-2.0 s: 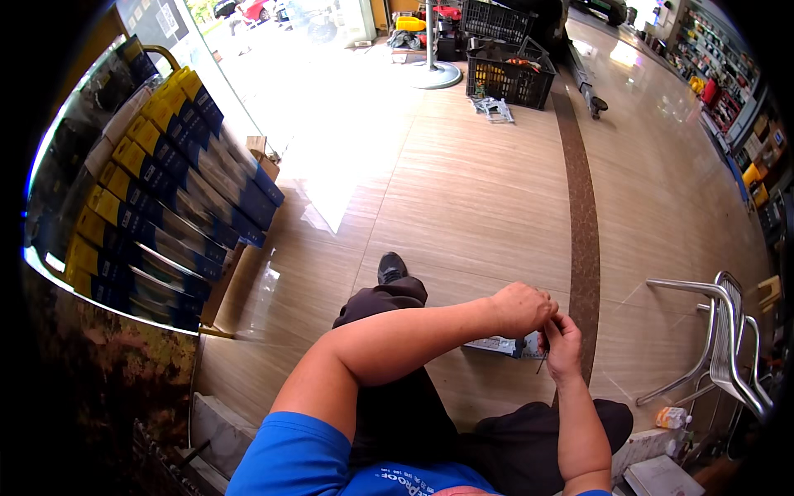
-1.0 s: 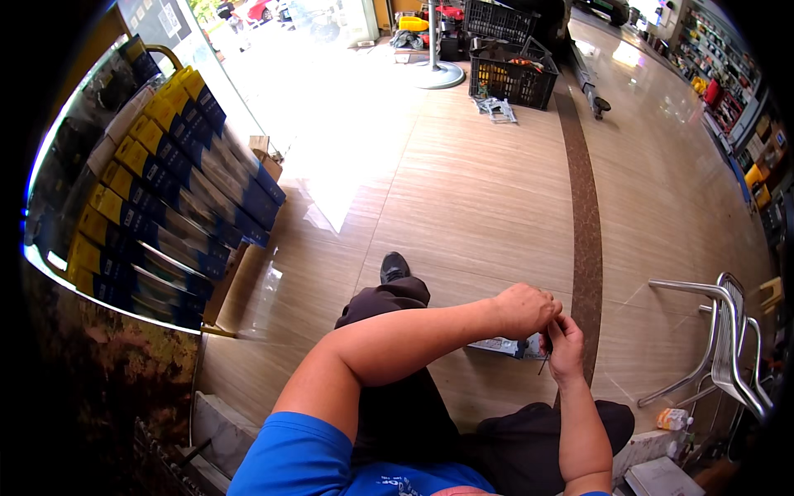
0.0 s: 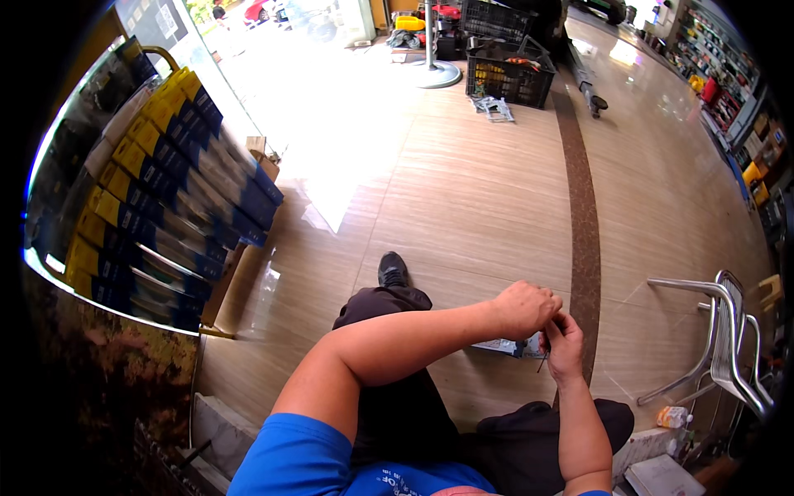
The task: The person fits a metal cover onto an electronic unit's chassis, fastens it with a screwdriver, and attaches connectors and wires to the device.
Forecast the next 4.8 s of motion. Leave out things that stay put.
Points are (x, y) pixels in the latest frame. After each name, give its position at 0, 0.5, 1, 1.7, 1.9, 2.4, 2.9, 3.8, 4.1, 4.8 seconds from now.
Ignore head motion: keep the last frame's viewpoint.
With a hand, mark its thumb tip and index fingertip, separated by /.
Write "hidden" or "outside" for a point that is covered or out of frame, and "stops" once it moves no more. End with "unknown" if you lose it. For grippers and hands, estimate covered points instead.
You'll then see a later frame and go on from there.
small screwdriver with dark handle: (547, 343) (542, 328) (547, 327) (551, 330) (550, 329) (548, 327) (541, 330) (546, 358) (541, 357) (532, 356)
left hand: (544, 318)/(542, 311) (536, 317)/(534, 313) (532, 319)/(534, 317) (541, 319)/(532, 316) (541, 319)/(531, 316) (530, 319)/(532, 316) (515, 324)/(520, 319) (522, 295)/(518, 284) (502, 284)/(508, 267) (510, 289)/(516, 271)
right hand: (548, 317)/(545, 317) (539, 319)/(537, 319) (537, 324)/(538, 320) (542, 324)/(547, 322) (541, 325)/(544, 322) (541, 323)/(541, 322) (533, 326)/(536, 325) (540, 356)/(543, 357) (536, 343)/(538, 344) (529, 356)/(531, 356)

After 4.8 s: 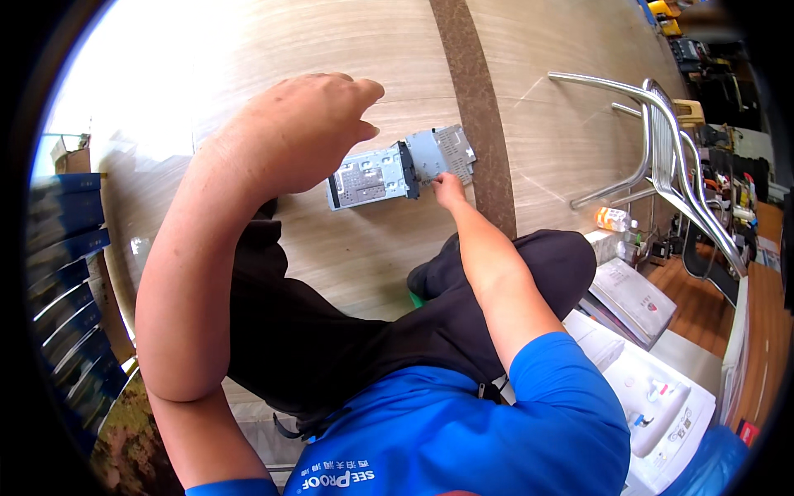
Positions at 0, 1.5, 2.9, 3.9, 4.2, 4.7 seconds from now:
small screwdriver with dark handle: (435, 181) (456, 123) hidden hidden hidden hidden
left hand: (359, 127)/(364, 94) (370, 146)/(358, 127) (363, 160)/(353, 140) (381, 160)/(377, 139) (390, 170)/(384, 146) (395, 167)/(389, 145)
right hand: (431, 182)/(434, 182) (447, 125)/(446, 117) (380, 162)/(378, 155) (377, 170)/(380, 165) (380, 169)/(380, 165) (385, 167)/(380, 163)

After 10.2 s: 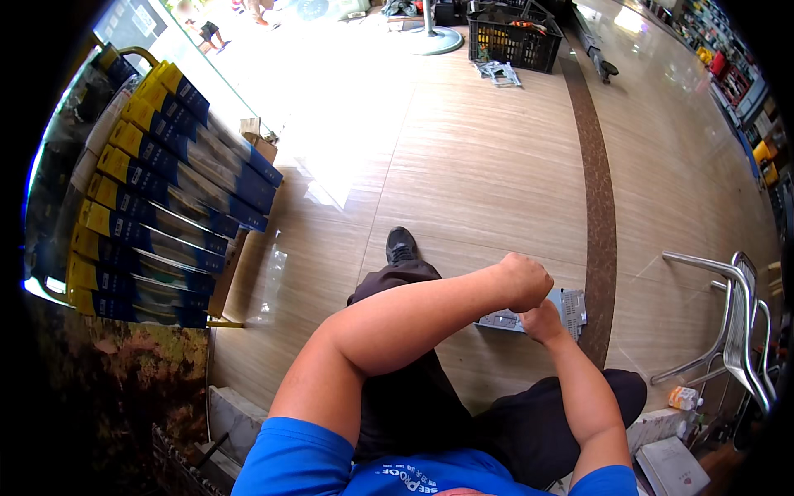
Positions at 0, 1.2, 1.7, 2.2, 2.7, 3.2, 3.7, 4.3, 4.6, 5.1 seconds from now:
left hand: (530, 301)/(532, 289) (530, 299)/(532, 291) (534, 306)/(534, 294) (531, 288)/(530, 272) (530, 291)/(528, 277) stops

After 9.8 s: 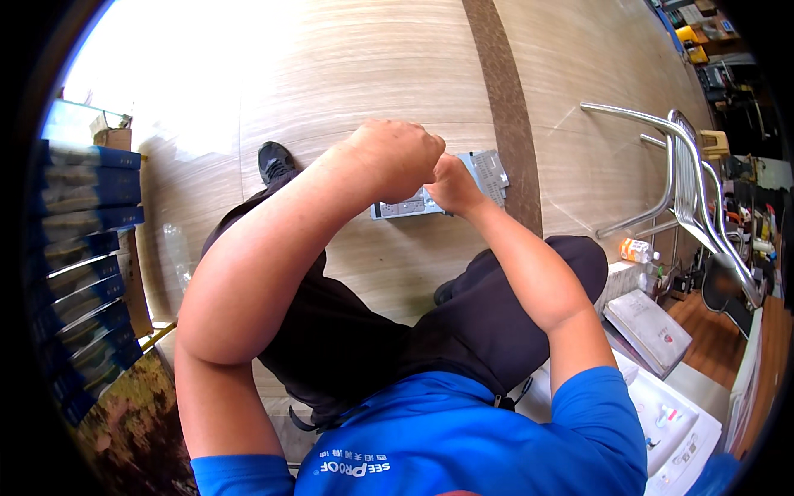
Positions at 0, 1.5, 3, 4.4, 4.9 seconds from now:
left hand: (423, 178)/(416, 161) (428, 184)/(423, 166) (419, 181)/(424, 167) (422, 160)/(423, 133) (388, 115)/(394, 76)

